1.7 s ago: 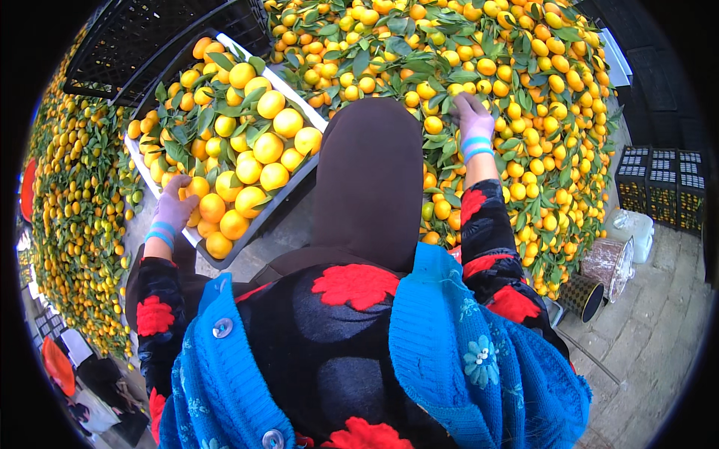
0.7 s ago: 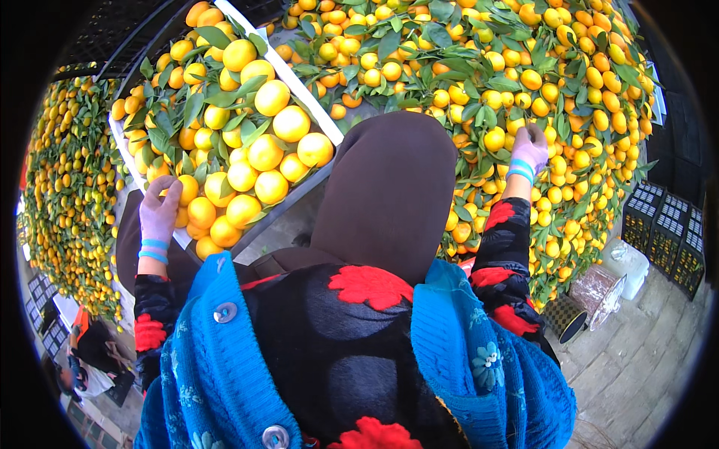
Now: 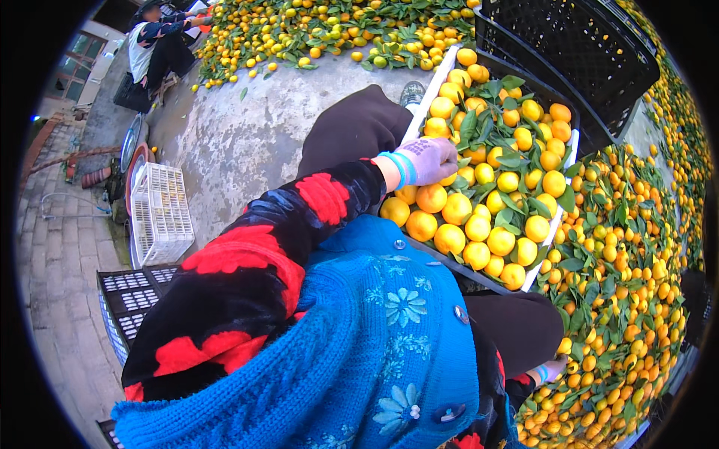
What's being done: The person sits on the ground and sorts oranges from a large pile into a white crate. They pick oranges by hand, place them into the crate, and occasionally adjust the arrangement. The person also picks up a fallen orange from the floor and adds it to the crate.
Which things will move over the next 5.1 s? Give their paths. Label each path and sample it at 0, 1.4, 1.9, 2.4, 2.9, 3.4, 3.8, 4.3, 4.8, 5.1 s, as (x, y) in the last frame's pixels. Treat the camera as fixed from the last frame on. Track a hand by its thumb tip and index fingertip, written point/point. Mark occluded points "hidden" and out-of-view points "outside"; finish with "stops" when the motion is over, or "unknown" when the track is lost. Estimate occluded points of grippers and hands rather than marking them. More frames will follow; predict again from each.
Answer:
yellow-orange citrus with leaf: hidden hidden (605, 248) (476, 168) (476, 180) (471, 187) hidden hidden hidden hidden
yellow-orange citrus with leaf: hidden hidden hidden hidden hidden hidden hidden (550, 277) (519, 202) (483, 208)
left hand: (455, 171)/(451, 165) (439, 160)/(436, 152) (453, 166)/(451, 160) (458, 173)/(456, 167) (457, 170)/(468, 164) (463, 211)/(483, 170) (462, 223)/(481, 179) (460, 229)/(478, 184) (467, 227)/(484, 182) (468, 232)/(481, 189)
right hand: (563, 350)/(564, 345) (542, 343)/(559, 344) (592, 266)/(608, 248) (486, 166)/(489, 179) (472, 190)/(490, 178) (469, 189)/(478, 182) (584, 237)/(585, 237) (543, 282)/(556, 276) (532, 204)/(533, 198) (480, 194)/(489, 204)

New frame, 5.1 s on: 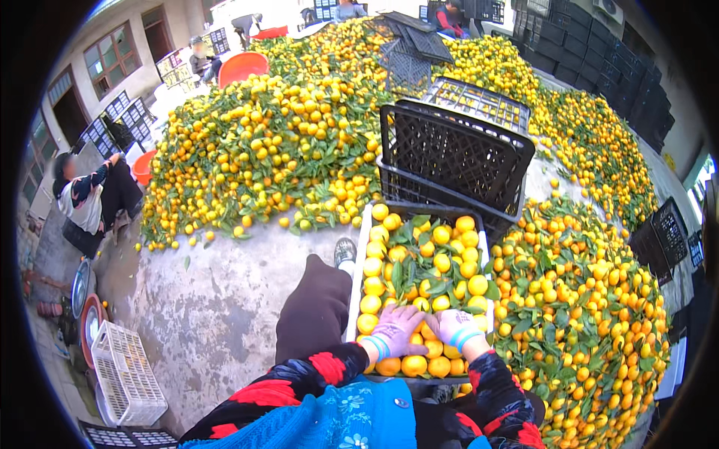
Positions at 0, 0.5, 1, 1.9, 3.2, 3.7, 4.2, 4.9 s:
round orange: hidden hidden hidden (578, 379) (455, 322) stops
round orange: hidden hidden hidden hidden hidden hidden (574, 396) (560, 307)
left hand: (424, 351)/(422, 315) (424, 349)/(422, 315) (423, 348)/(422, 314) (404, 346)/(416, 319) (424, 348)/(432, 320) (411, 350)/(422, 318) (401, 349)/(409, 318) (418, 347)/(427, 321)
right hand: (422, 320)/(432, 323) (419, 327)/(428, 324) (425, 332)/(437, 317) (575, 375)/(579, 373) (455, 326)/(463, 310) (538, 318)/(541, 308) (581, 384)/(590, 391) (556, 314)/(566, 294)

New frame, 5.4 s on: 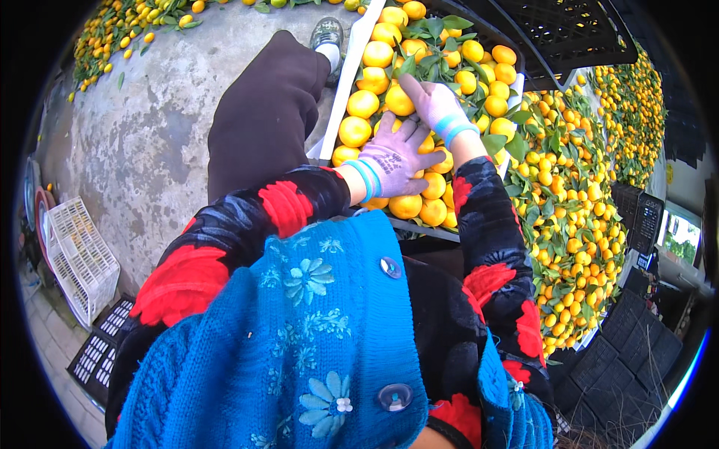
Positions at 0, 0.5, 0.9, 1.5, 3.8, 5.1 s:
round orange: (401, 99) (382, 95) (395, 97) stops
left hand: (425, 183)/(441, 155) (410, 183)/(413, 152) (398, 176)/(422, 148) (388, 175)/(411, 145) (415, 179)/(429, 154) (387, 167)/(410, 139)
right hand: (401, 78)/(411, 96) (388, 73)/(392, 93) (477, 94)/(466, 89) (499, 219)/(510, 204) (419, 121)/(418, 97) (516, 234)/(525, 240)

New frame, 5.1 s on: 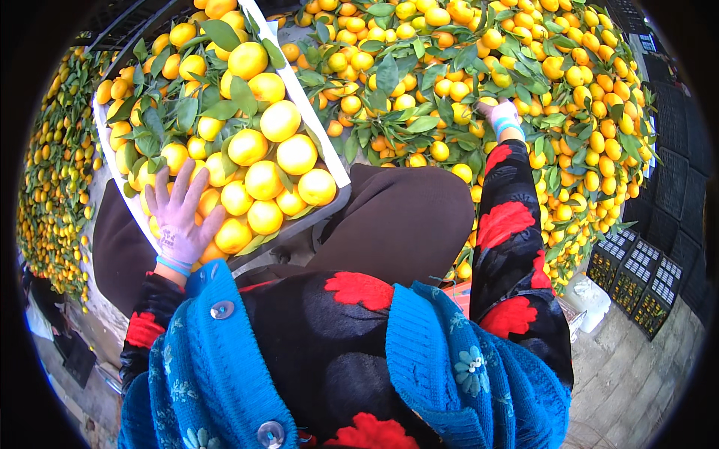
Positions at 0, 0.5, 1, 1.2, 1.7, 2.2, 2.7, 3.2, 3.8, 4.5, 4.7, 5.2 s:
orange with long leaves: (488, 106) (232, 43) (203, 126) (206, 131) (192, 144) stops
orange with leafy stem: hidden hidden hidden hidden hidden (529, 155) (390, 21) (246, 108) (238, 119) stops
orange with leafy stem: hidden hidden hidden hidden hidden hidden hidden hidden hidden (594, 137) (589, 136) outside
left hand: (216, 208)/(204, 171) (231, 197)/(218, 162) (242, 196)/(226, 168) (237, 195)/(221, 172) (212, 190)/(193, 156) (205, 201)/(187, 167) (226, 194)/(208, 163) (238, 191)/(219, 162) (227, 191)/(209, 164) (203, 206)/(181, 174) (205, 206)/(185, 171) (236, 193)/(217, 162)
right hand: (476, 102)/(498, 99) (252, 69)/(247, 14) (207, 139)/(204, 106) (210, 145)/(208, 113) (243, 71)/(241, 49) (519, 151)/(541, 148) (421, 43)/(407, 0) (260, 112)/(248, 88) (358, 67)/(365, 38) (585, 137)/(601, 133) (582, 132)/(595, 137) (397, 9)/outside

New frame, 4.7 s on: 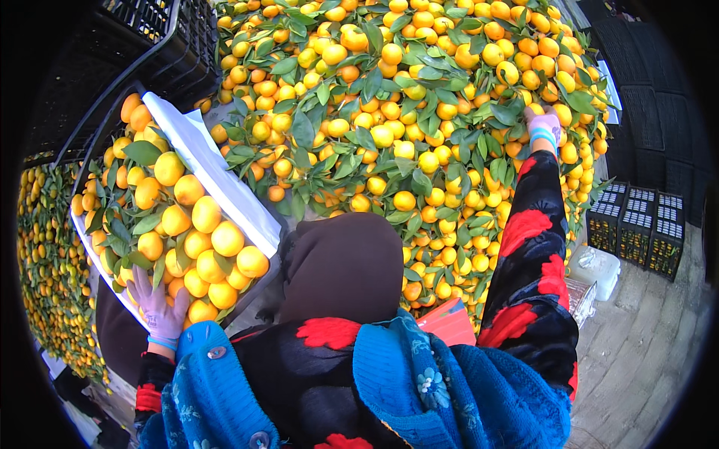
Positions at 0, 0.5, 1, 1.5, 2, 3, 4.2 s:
orange with leafy stem: (535, 110) (240, 68) (120, 232) (136, 228) (141, 225) hidden hidden
left hand: (182, 290)/(157, 264) (200, 276)/(178, 253) (208, 274)/(192, 256) (109, 268)/(100, 259) (124, 219)/(119, 212) (126, 222)/(121, 217) (117, 249)/(111, 237)
right hand: (525, 109)/(542, 108) (254, 84)/(243, 55) (120, 248)/(117, 228) (133, 247)/(134, 227) (158, 194)/(172, 157) (158, 230)/(155, 218) (371, 54)/(378, 29)

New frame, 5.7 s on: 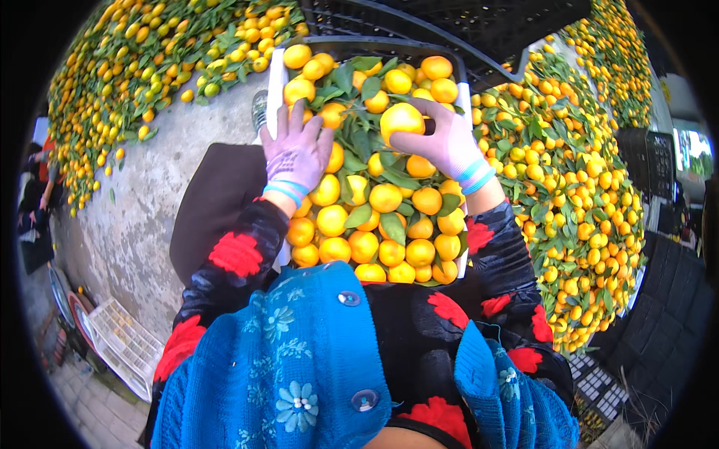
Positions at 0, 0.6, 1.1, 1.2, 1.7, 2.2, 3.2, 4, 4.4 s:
large yellow-orange citrus: (402, 123) (506, 210) (489, 146) (391, 125) (99, 375) (170, 338) stops
left hand: (324, 135)/(315, 118) (307, 119)/(304, 105) (419, 251)/(433, 194) (315, 252)/(354, 216) (85, 361)/(81, 341) (209, 180)/(224, 148) (352, 177)/(340, 146) (290, 238)/(271, 215) (157, 308)/(152, 313)
right hand: (398, 142)/(407, 112) (553, 261)/(556, 237) (463, 256)/(487, 188) (395, 263)/(391, 180) (405, 250)/(390, 226) (514, 248)/(516, 215) (526, 162)/(538, 161) (580, 196)/(550, 169) (578, 221)/(558, 178)

